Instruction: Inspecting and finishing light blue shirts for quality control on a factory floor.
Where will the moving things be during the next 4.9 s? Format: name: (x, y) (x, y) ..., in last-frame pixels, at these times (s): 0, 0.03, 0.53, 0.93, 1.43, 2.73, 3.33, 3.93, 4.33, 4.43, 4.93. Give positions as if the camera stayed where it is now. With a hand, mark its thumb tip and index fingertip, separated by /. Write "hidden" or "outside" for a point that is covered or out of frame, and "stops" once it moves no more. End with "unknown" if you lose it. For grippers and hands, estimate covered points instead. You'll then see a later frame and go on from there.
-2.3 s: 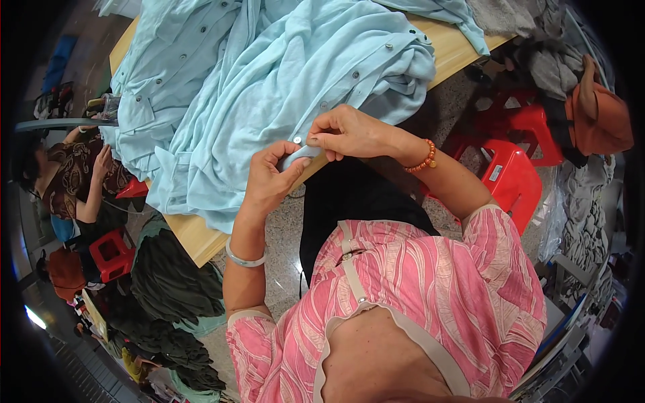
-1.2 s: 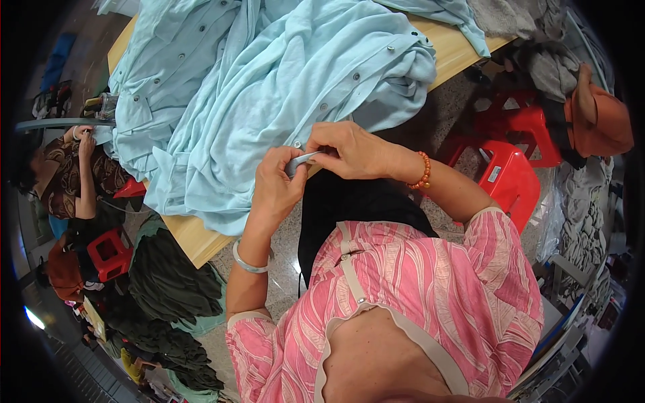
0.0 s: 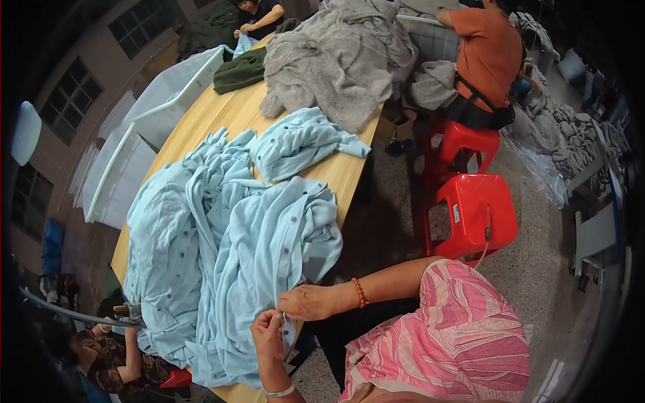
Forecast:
left hand: (279, 311)/(279, 311) (279, 311)/(280, 311) (282, 315)/(282, 314) (282, 314)/(283, 312) (278, 320)/(274, 317) (288, 288)/(286, 282) (284, 287)/(285, 289) (288, 294)/(286, 290) (288, 294)/(289, 293) (290, 296)/(291, 295) (290, 311)/(290, 311)
right hand: (289, 314)/(286, 307) (290, 314)/(286, 307) (294, 316)/(296, 309) (296, 309)/(294, 307) (300, 288)/(296, 286) (302, 294)/(299, 289) (297, 295)/(292, 289) (296, 294)/(298, 287) (302, 286)/(295, 286) (302, 287)/(296, 287) (303, 303)/(300, 300)

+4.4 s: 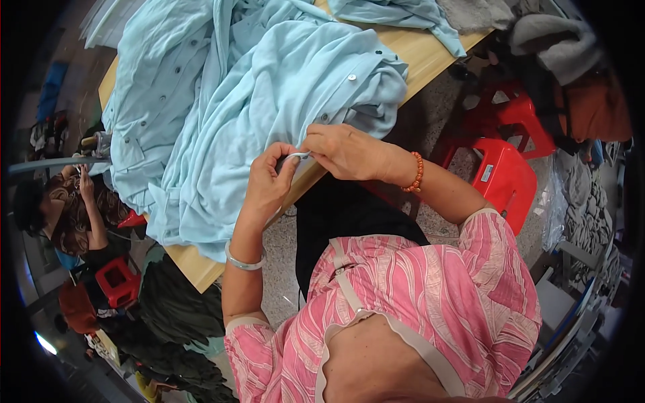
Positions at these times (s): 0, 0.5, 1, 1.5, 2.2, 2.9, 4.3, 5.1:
left hand: (296, 157)/(297, 157) (288, 176)/(287, 176) (300, 170)/(291, 151) (311, 160)/(307, 156) (318, 155)/(318, 147) (316, 138)/(315, 142) (304, 140)/(304, 140) (295, 146)/(292, 136)
right hand: (316, 153)/(309, 149) (310, 173)/(307, 167) (327, 144)/(320, 140) (335, 148)/(329, 141) (344, 156)/(339, 148) (330, 153)/(333, 146) (329, 150)/(330, 146) (321, 144)/(323, 129)

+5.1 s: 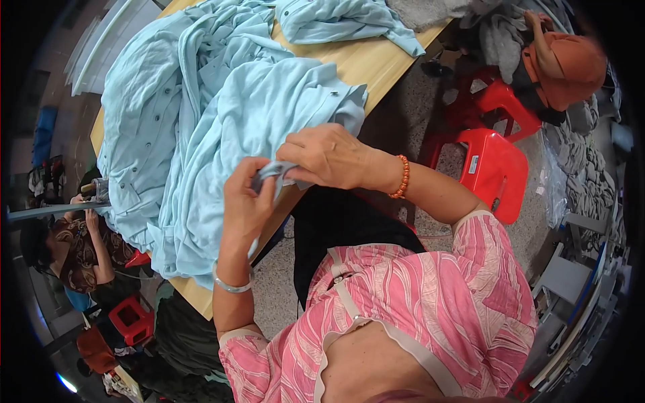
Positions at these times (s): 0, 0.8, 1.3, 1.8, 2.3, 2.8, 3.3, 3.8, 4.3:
light blue button-up shirt: (257, 136) (252, 161) (245, 160) (248, 159) (245, 157) (249, 152) (250, 146) (249, 150) (248, 150)
left hand: (271, 175)/(267, 165) (248, 215)/(239, 206) (253, 215)/(235, 201) (279, 189)/(271, 184) (280, 190)/(273, 187) (257, 171)/(256, 167) (265, 173)/(266, 173) (273, 180)/(270, 171) (268, 177)/(271, 176)
right hand: (294, 169)/(293, 156) (345, 87)/(343, 83) (271, 173)/(268, 167) (273, 171)/(280, 175) (279, 184)/(278, 176) (285, 186)/(281, 180) (279, 185)/(274, 176) (283, 176)/(277, 167) (286, 176)/(278, 171)

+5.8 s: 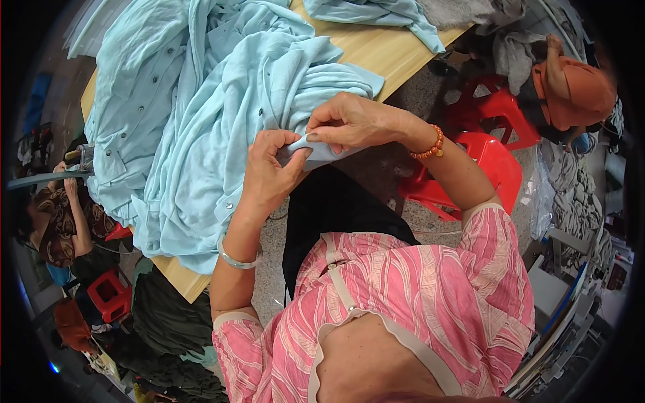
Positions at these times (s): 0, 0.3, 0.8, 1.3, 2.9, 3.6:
left hand: (305, 152)/(298, 141) (307, 156)/(300, 148) (254, 114)/(259, 111) (290, 113)/(288, 110) (287, 129)/(288, 130) (255, 120)/(253, 116)
right hand: (313, 139)/(315, 142) (315, 147)/(312, 139) (318, 144)/(311, 138) (316, 138)/(312, 133) (306, 140)/(305, 135) (320, 117)/(319, 110)

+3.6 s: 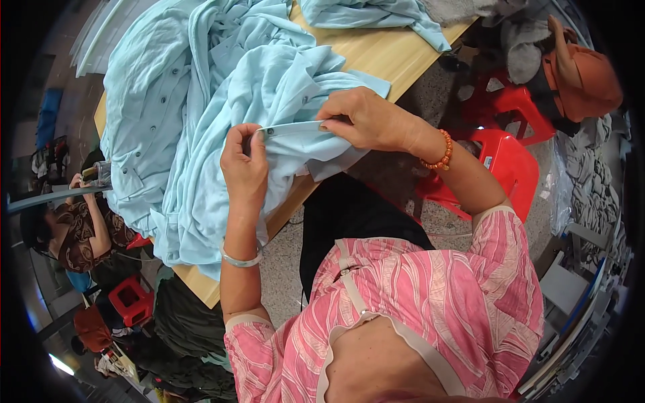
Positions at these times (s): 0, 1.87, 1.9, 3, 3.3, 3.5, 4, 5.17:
light blue button-up shirt: (267, 136) (261, 129) (261, 127) (263, 132) (266, 133) (266, 135) (285, 130) outside
left hand: (262, 134)/(261, 130) (288, 93)/(285, 94) (289, 95)/(286, 95) (307, 110)/(307, 106) (306, 106)/(308, 107) (307, 107)/(308, 106) (275, 186)/(259, 162) (218, 225)/(194, 213)
right hand: (325, 128)/(325, 120) (317, 119)/(313, 112) (317, 119)/(313, 112) (324, 111)/(320, 101) (326, 110)/(321, 103) (327, 107)/(323, 102) (360, 59)/(344, 55) outside

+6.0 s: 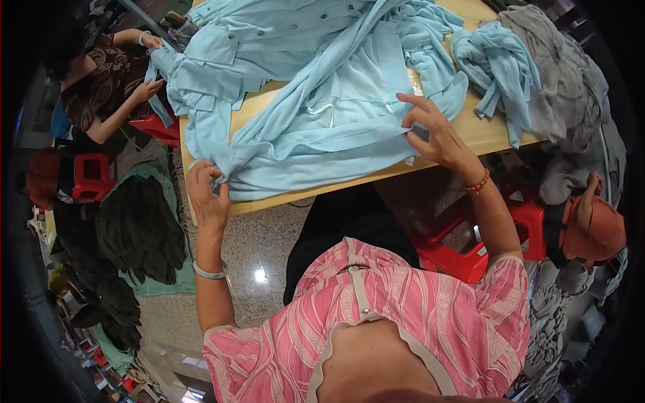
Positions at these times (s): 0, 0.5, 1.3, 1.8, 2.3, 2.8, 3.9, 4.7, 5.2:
light blue button-up shirt: (322, 136) (345, 140) (349, 143) (343, 145) (343, 140) (337, 125) (353, 129) (330, 136) (332, 128)
left hand: (221, 181)/(216, 173) (256, 215)/(248, 202) (221, 216)/(231, 196) (254, 120)/(251, 110) (311, 95)/(309, 82) (175, 114)/(177, 102) (267, 177)/(263, 154) (275, 199)/(271, 180) (292, 192)/(281, 168)
right hand: (412, 127)/(410, 119) (450, 147)/(460, 114) (471, 136)/(468, 136) (336, 52)/(331, 44) (347, 52)/(337, 42) (409, 24)/(402, 20) (451, 118)/(456, 113) (382, 127)/(378, 119) (300, 176)/(298, 170)

